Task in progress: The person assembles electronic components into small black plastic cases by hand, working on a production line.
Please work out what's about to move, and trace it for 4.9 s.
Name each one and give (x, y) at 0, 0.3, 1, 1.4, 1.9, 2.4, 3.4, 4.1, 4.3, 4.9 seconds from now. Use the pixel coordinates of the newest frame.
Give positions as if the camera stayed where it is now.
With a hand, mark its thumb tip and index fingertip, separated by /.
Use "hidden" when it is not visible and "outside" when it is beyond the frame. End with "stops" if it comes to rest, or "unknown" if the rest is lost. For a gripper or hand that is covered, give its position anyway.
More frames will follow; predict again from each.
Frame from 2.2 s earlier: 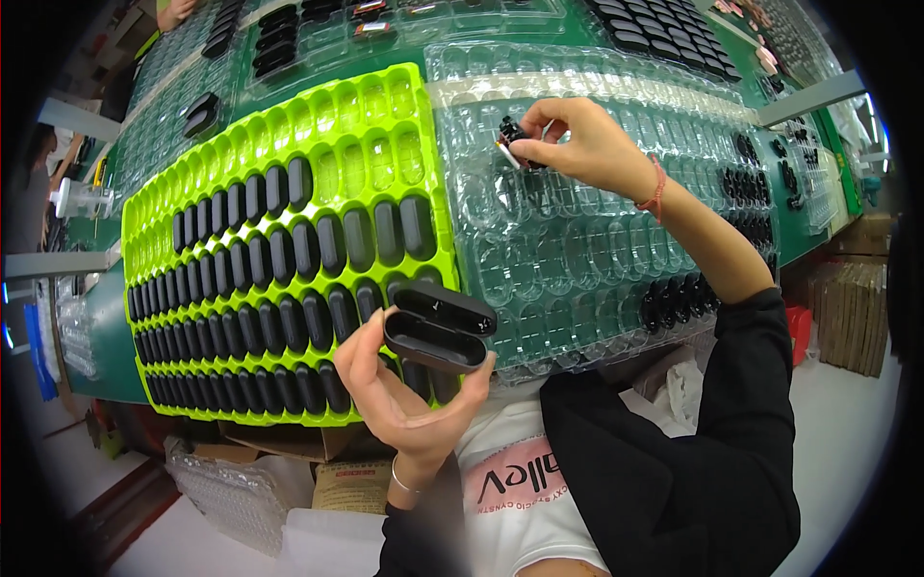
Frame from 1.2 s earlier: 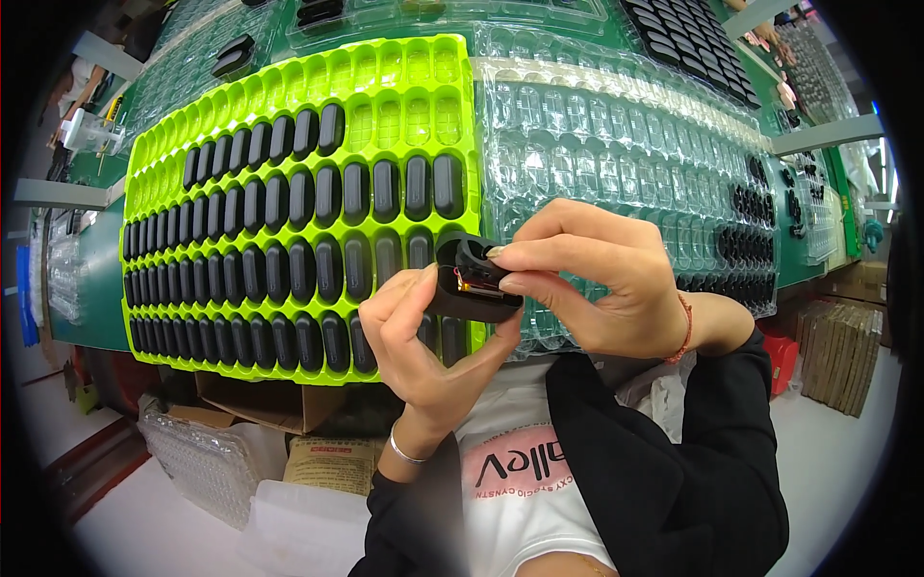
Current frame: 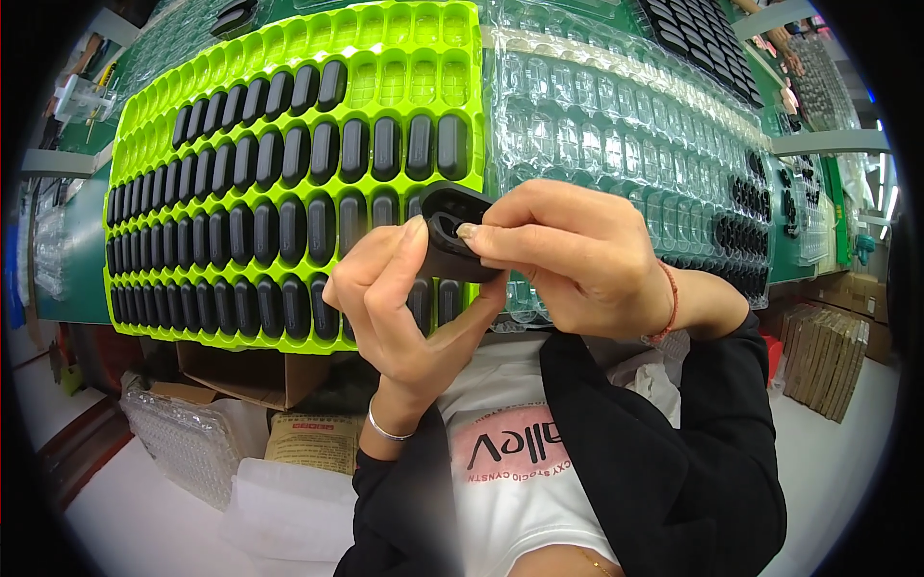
black earbud case with lid: (459, 235) (451, 236) (474, 246) (463, 239) (481, 227) (518, 402) (480, 392) (517, 370) (516, 365) (543, 313)
black insert with battery and circuit: (456, 231) (448, 230) (469, 237) (457, 235) (481, 234) (489, 313) (497, 396) (519, 379) (527, 372) hidden
left hand: (489, 265)/(424, 228) (490, 265)/(415, 229) (508, 277)/(429, 239) (496, 270)/(422, 230) (514, 262)/(428, 211) (502, 417)/(498, 366) (482, 399)/(485, 396) (492, 394)/(479, 341) (494, 380)/(477, 327) (534, 336)/(531, 293)
right hand: (506, 247)/(476, 233) (489, 257)/(478, 241) (501, 258)/(503, 245) (507, 255)/(480, 242) (562, 205)/(537, 145) (550, 411)/(530, 376) (511, 420)/(497, 383) (536, 393)/(534, 365) (538, 393)/(538, 360) (568, 331)/(566, 281)

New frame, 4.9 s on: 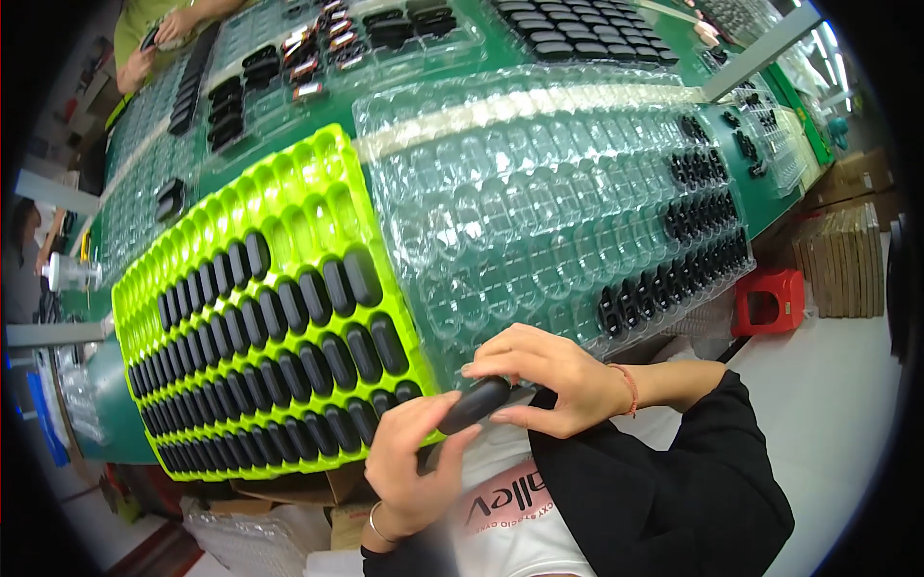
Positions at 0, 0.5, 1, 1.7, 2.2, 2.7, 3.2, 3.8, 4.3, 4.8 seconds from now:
black earbud case with lid: (475, 404) (424, 373) (172, 155) (167, 174) stops
black case bottom shell: (163, 312) (163, 312) (163, 312) (163, 312) (138, 300) (317, 378) (419, 354) (385, 364) (393, 373) (393, 374)
black oval case lid: hidden hidden hidden hidden hidden (690, 129) (475, 259) (390, 345) (399, 351) (393, 354)
left hand: (472, 425)/(442, 403) (435, 392)/(398, 364) (312, 450)/(294, 447) (186, 387)/(181, 385) (148, 314)/(131, 303) (313, 398)/(287, 378) (435, 377)/(383, 335) (400, 384)/(354, 345) (410, 395)/(370, 352) (412, 394)/(375, 354)
right hand: (498, 415)/(476, 379) (454, 372)/(419, 345) (183, 158)/(175, 143) (204, 189)/(200, 187) (622, 155)/(618, 146) (690, 131)/(686, 124) (502, 249)/(471, 251) (443, 349)/(421, 328) (453, 381)/(424, 348) (450, 374)/(421, 347)

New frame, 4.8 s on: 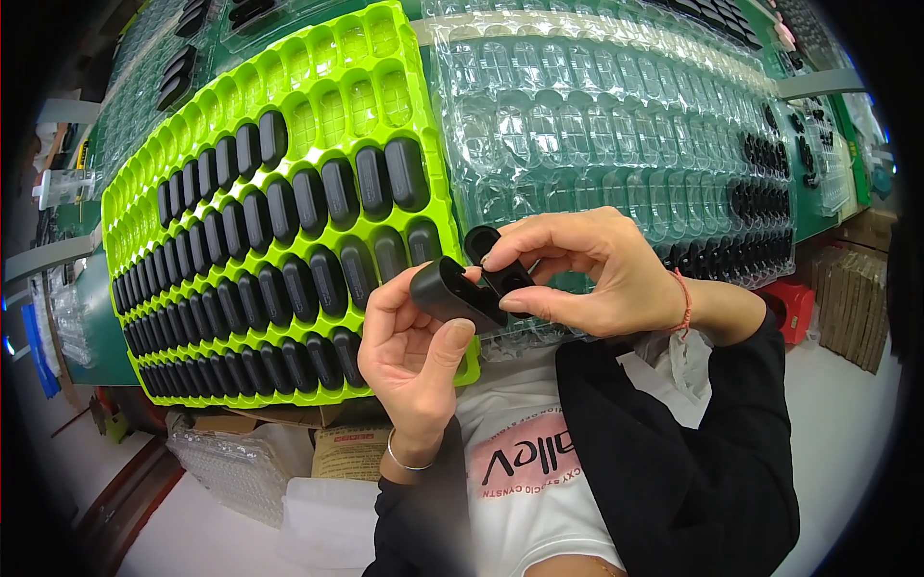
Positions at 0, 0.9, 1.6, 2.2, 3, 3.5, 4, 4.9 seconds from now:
black case bottom shell: (455, 296) (474, 298) (484, 320) (474, 311) outside outside outside hidden
black case bottom shell: (165, 202) (165, 202) (165, 202) (165, 202) (165, 202) (165, 202) (187, 227) (404, 293)
black oval case lid: (500, 264) (504, 261) (503, 277) (476, 264) outside outside outside hidden
left hand: (466, 325)/(421, 266) (473, 326)/(438, 261) (486, 358)/(449, 291) (484, 336)/(446, 295) (353, 326)/(325, 300) (166, 226)/(152, 221) (189, 244)/(153, 213) (419, 319)/(368, 258)
right hand: (518, 305)/(490, 265) (521, 284)/(504, 257) (532, 294)/(523, 288) (509, 299)/(496, 275) outside (371, 24)/(368, 21) (767, 108)/(769, 107) (563, 152)/(524, 132)

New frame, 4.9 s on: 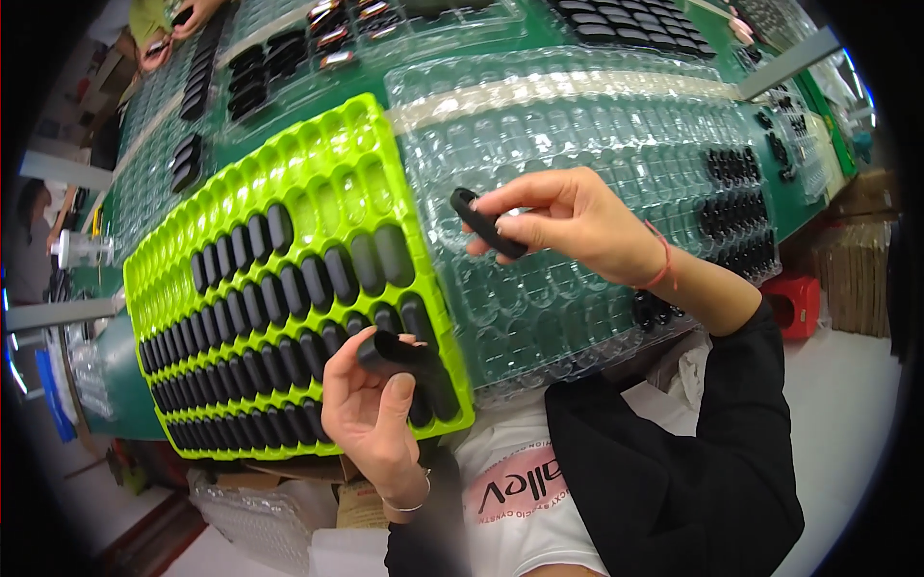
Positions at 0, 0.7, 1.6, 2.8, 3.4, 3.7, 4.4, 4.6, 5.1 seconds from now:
black case bottom shell: (396, 356) (432, 347) (428, 371) (416, 334) (479, 19) (485, 15) stops
black case bottom shell: (199, 271) (199, 271) (199, 271) (199, 271) (199, 271) (199, 271) (231, 328) (284, 386) (424, 325)
black oval case lid: (487, 222) (438, 312) (430, 332) (415, 294) (471, 8) (481, 4) stops
black oval case lid: hidden hidden hidden hidden hidden hidden (709, 161) (721, 157) (482, 260)
left hand: (408, 376)/(365, 330) (433, 368)/(400, 325) (433, 396)/(401, 356) (429, 356)/(391, 329) (405, 379)/(385, 358) (216, 306)/(211, 298) (234, 347)/(201, 328) (297, 395)/(252, 374) (415, 344)/(394, 296)
right hand: (509, 227)/(477, 214) (474, 325)/(452, 316) (473, 343)/(445, 336) (462, 341)/(432, 321) (496, 12)/(490, 12) (543, 74)/(536, 67) (708, 169)/(713, 169) (717, 158)/(722, 157) (501, 253)/(468, 249)

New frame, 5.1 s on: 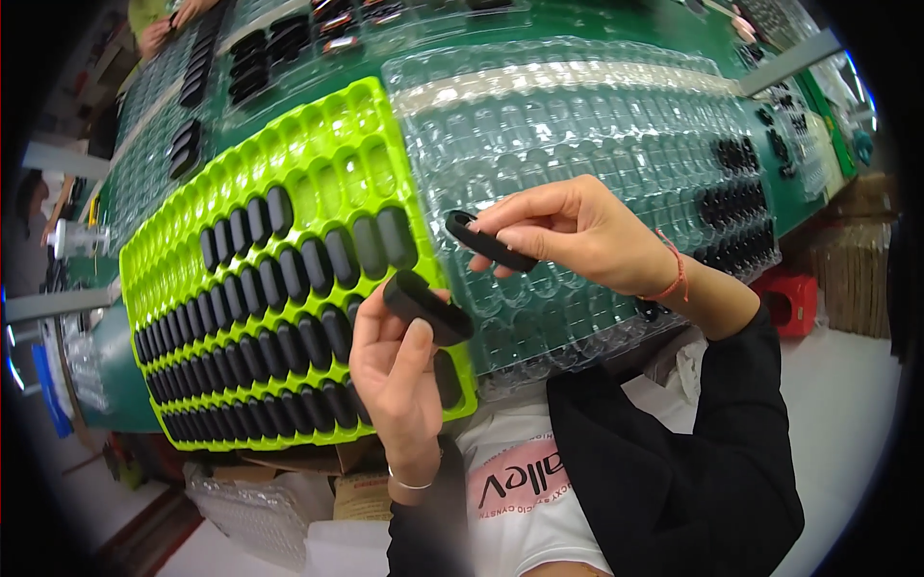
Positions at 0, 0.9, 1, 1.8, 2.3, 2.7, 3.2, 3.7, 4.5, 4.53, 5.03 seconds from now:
black case bottom shell: (427, 307) (425, 333) (428, 335) (423, 331) (443, 327) (446, 323) (450, 349) (408, 342) (452, 8) (446, 11) hidden
black oval case lid: (488, 241) (461, 298) (461, 299) (454, 291) (455, 287) (455, 282) (446, 308) (403, 297) outside outside hidden
left hand: (419, 327)/(396, 279) (433, 355)/(390, 309) (438, 358)/(391, 313) (430, 352)/(389, 308) (442, 346)/(413, 306) (459, 341)/(419, 305) (453, 383)/(416, 329) (435, 362)/(388, 334) (300, 425)/(269, 411) (297, 429)/(267, 415) (283, 500)/(285, 497)
right hand: (508, 233)/(474, 230) (484, 333)/(458, 294) (482, 336)/(456, 298) (477, 323)/(451, 293) (482, 305)/(462, 290) (493, 304)/(463, 299) (499, 310)/(466, 315) (439, 322)/(408, 303) (465, 9)/(456, 7) (462, 10)/(453, 8) (426, 89)/(412, 84)

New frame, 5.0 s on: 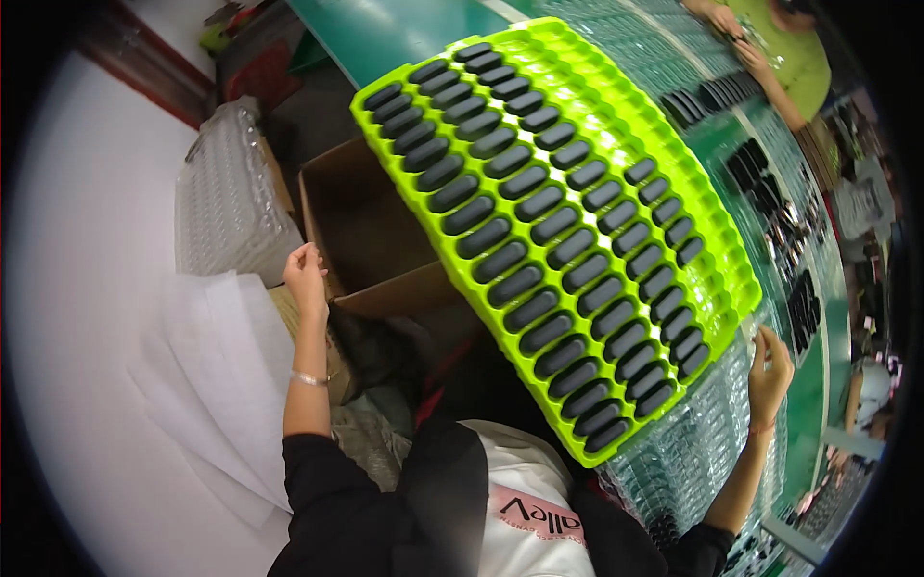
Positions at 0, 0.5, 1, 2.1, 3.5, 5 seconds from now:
clear plastic blister tray: (224, 199) (224, 199) (220, 192) (221, 198) (138, 129) (813, 402)
left hand: (308, 247)/(309, 246) (248, 235)/(259, 252) (218, 230)/(228, 238) (229, 241)/(231, 250) (104, 321)/(94, 256) (646, 401)/(662, 385)
right hand: (766, 341)/(767, 330) (784, 404)/(787, 394) (766, 366)/(765, 355) (761, 371)/(758, 363) (674, 346)/(662, 337) (784, 425)/(794, 425)

